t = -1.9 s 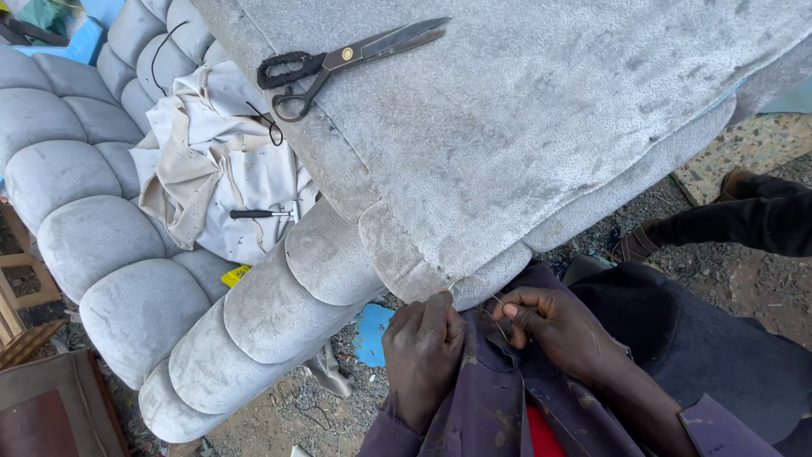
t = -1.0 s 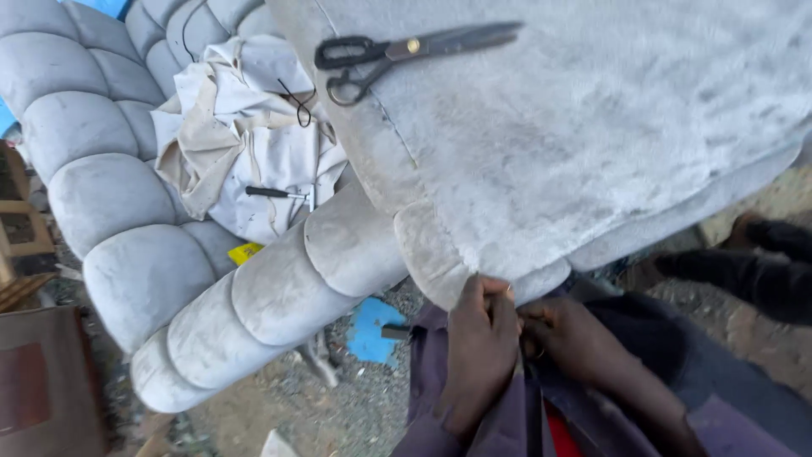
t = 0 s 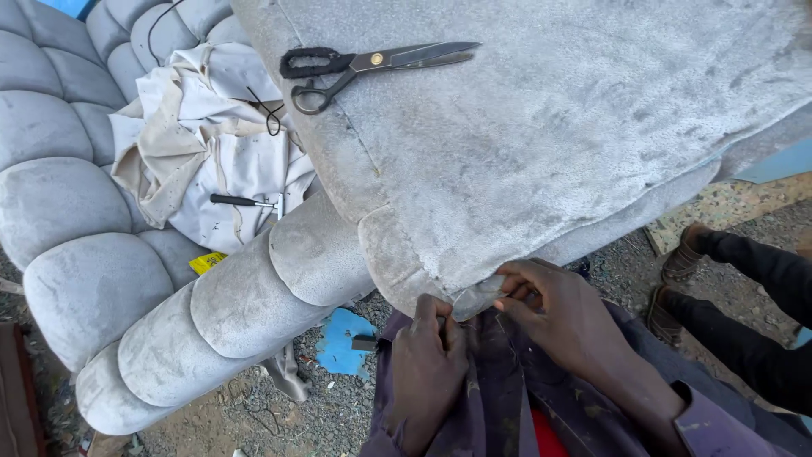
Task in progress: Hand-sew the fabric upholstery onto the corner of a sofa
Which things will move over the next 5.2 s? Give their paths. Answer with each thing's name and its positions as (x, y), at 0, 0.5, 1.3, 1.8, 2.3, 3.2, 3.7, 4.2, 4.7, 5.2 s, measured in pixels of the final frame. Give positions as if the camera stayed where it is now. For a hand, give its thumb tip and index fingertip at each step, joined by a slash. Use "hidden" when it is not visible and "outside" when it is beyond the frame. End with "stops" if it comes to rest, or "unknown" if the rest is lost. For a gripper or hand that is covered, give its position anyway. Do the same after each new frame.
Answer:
curved metal needle: (462, 294) (491, 287) (355, 323) hidden hidden (455, 305) (459, 302) (456, 301) (460, 293) (468, 289)
tan sewing thread: hidden hidden (434, 322) (422, 369) (489, 325) (483, 322) (489, 325) (487, 326) hidden hidden
left hand: (452, 320)/(448, 318) (485, 291)/(480, 280) (359, 383)/(365, 381) (315, 363)/(330, 370) (415, 348)/(426, 331) (458, 325)/(459, 323) (463, 321)/(462, 319) (458, 314)/(462, 308) (456, 303)/(464, 299) (463, 300)/(469, 293)
right hand: (496, 303)/(495, 272) (503, 285)/(530, 302) (447, 315)/(429, 319) (513, 303)/(494, 320) (542, 262)/(539, 293) (512, 349)/(532, 371) (513, 347)/(535, 370) (510, 347)/(537, 367) (504, 336)/(532, 355) (501, 357)/(533, 358)

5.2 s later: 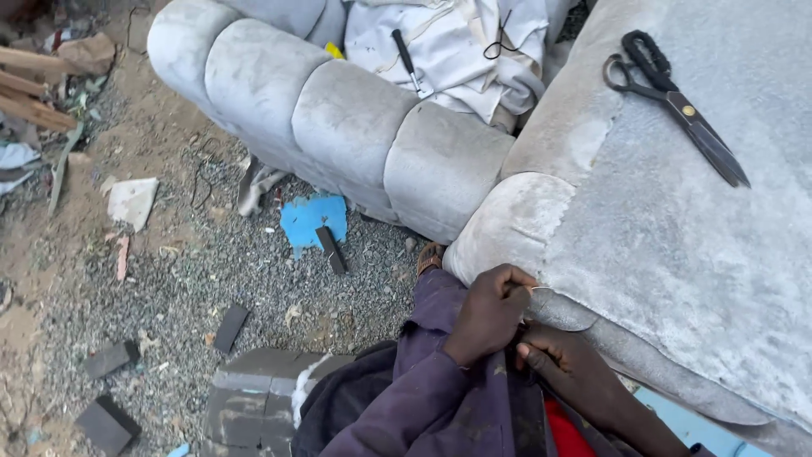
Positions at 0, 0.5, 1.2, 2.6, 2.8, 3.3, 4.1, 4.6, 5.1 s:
curved metal needle: (539, 288) (548, 290) hidden hidden hidden (558, 285) (553, 284) (557, 292) (581, 299)
tan sewing thread: hidden hidden hidden (465, 334) (441, 369) (535, 323) (543, 314) (561, 314) (580, 314)
left hand: (526, 289)/(535, 291) (530, 282)/(536, 287) (535, 277)/(536, 265) (400, 336)/(404, 335) (345, 366)/(342, 357) (547, 287)/(547, 288) (535, 284)/(545, 283) (549, 297)/(549, 284) (547, 290)/(547, 288)
right hand: (517, 345)/(524, 370) (496, 346)/(503, 361) (557, 353)/(561, 331) (536, 332)/(517, 310) (551, 327)/(527, 324) (544, 324)/(530, 318) (545, 322)/(530, 317) (544, 342)/(542, 340) (610, 298)/(609, 324)

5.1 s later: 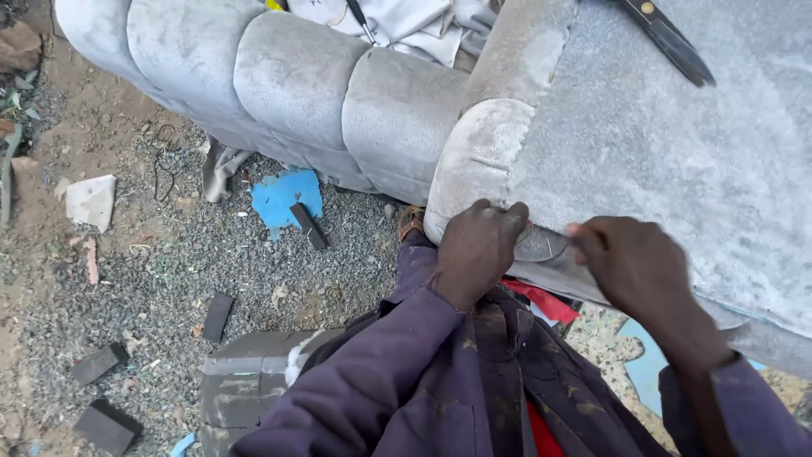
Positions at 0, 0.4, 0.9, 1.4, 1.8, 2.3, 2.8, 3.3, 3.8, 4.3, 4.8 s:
curved metal needle: (548, 231) hidden hidden hidden hidden hidden (521, 218) (517, 217) (528, 217) (525, 217) (519, 222)
tan sewing thread: (548, 246) (536, 245) (522, 244) (509, 243) (446, 290) (469, 314) (522, 303) (531, 287) (533, 273) (519, 265) (528, 271)
left hand: (513, 227)/(513, 225) (537, 226)/(545, 224) (574, 262)/(578, 259) (514, 290)/(544, 275) (359, 290)/(368, 289) (381, 293)/(388, 296) (501, 228)/(502, 233) (502, 230)/(509, 222) (512, 219)/(521, 222) (509, 227)/(521, 225) (506, 227)/(516, 226)
right hand: (575, 225)/(577, 253) (545, 243)/(555, 257) (572, 277)/(582, 293) (571, 311)/(567, 345) (519, 262)/(494, 244) (546, 274)/(530, 261) (561, 305)/(534, 298) (549, 310)/(521, 301) (538, 306)/(511, 307) (522, 301)/(500, 295) (537, 308)/(513, 299)

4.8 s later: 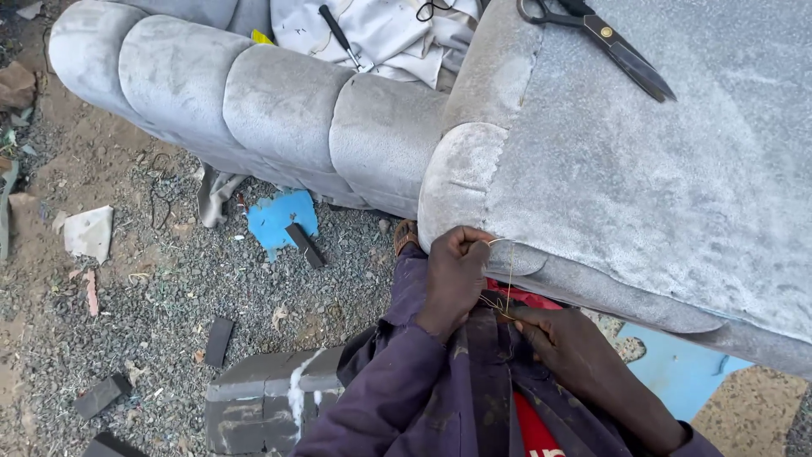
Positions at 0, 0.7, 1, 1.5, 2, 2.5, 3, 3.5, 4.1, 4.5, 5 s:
curved metal needle: (497, 240) (506, 242) (502, 239) (526, 238) hidden hidden hidden (495, 240) (497, 243) (498, 244) (501, 254)
tan sewing thread: (509, 287) (498, 305) hidden hidden hidden (443, 296) (464, 299) hidden hidden hidden hidden
left hand: (486, 245)/(495, 244) (498, 253)/(506, 235) (486, 251)/(480, 255) (509, 243)/(508, 244) (537, 257)/(558, 252) (387, 315)/(394, 318) (390, 311)/(402, 316) (480, 247)/(482, 243) (509, 261)/(508, 253) (482, 247)/(491, 244) (499, 255)/(493, 249)
right hand: (518, 323)/(496, 315) (500, 334)/(493, 324) (536, 253)/(532, 236) (542, 223)/(528, 233) (549, 272)/(550, 281) (493, 295)/(474, 272) (552, 261)/(530, 281) (542, 278)/(523, 299) (507, 286)/(493, 304) (508, 286)/(496, 304) (499, 323)/(476, 293)

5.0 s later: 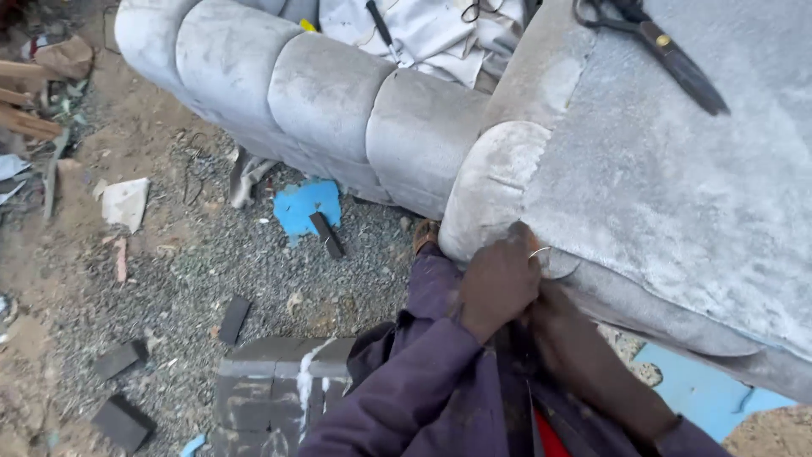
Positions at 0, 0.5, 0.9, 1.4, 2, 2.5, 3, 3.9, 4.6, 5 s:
curved metal needle: (539, 251) (565, 251) hidden hidden hidden hidden (543, 240) (540, 242) (538, 242) (547, 242)
tan sewing thread: hidden hidden (490, 234) (480, 267) (468, 309) (524, 313) (555, 311) (542, 288) (551, 286) (550, 282)
left hand: (537, 252)/(531, 245) (541, 247)/(537, 236) (576, 271)/(605, 266) (610, 291)/(635, 286) (370, 294)/(373, 305) (436, 275)/(442, 269) (525, 251)/(527, 254) (529, 244)/(539, 244) (524, 251)/(537, 246) (534, 244)/(549, 245)
right hand: (531, 320)/(509, 288) (585, 251)/(592, 265) (590, 287)/(610, 313) (624, 307)/(649, 338) (557, 288)/(531, 274) (579, 299)/(554, 297) (571, 310)/(547, 309) (550, 305)/(528, 311) stops

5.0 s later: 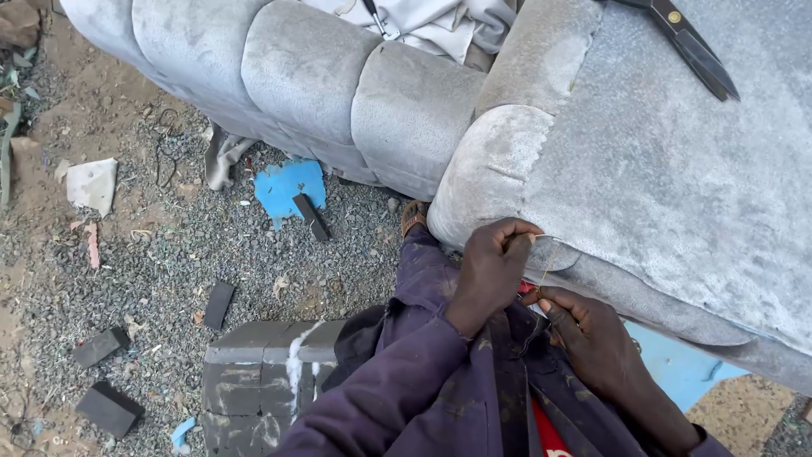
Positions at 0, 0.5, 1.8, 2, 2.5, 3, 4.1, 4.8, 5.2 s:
curved metal needle: (542, 236) (541, 239) hidden hidden (564, 237) (622, 317) (546, 236) (542, 243) (548, 246)
tan sewing thread: (543, 277) (536, 287) hidden hidden hidden (531, 224) (537, 258) (521, 276) (416, 296)
left hand: (528, 238)/(543, 239) (530, 244)/(535, 245) (544, 235)/(549, 232) (518, 241)/(526, 227) (548, 230)/(548, 227) (587, 310)/(612, 300) (525, 236)/(532, 235) (522, 247)/(531, 241) (545, 241)/(553, 238)
right hand: (543, 302)/(523, 305) (544, 302)/(523, 300) (539, 302)/(548, 313) (536, 341)/(529, 321) (567, 243)/(591, 266) (621, 315)/(607, 339) (533, 275)/(519, 272) stops

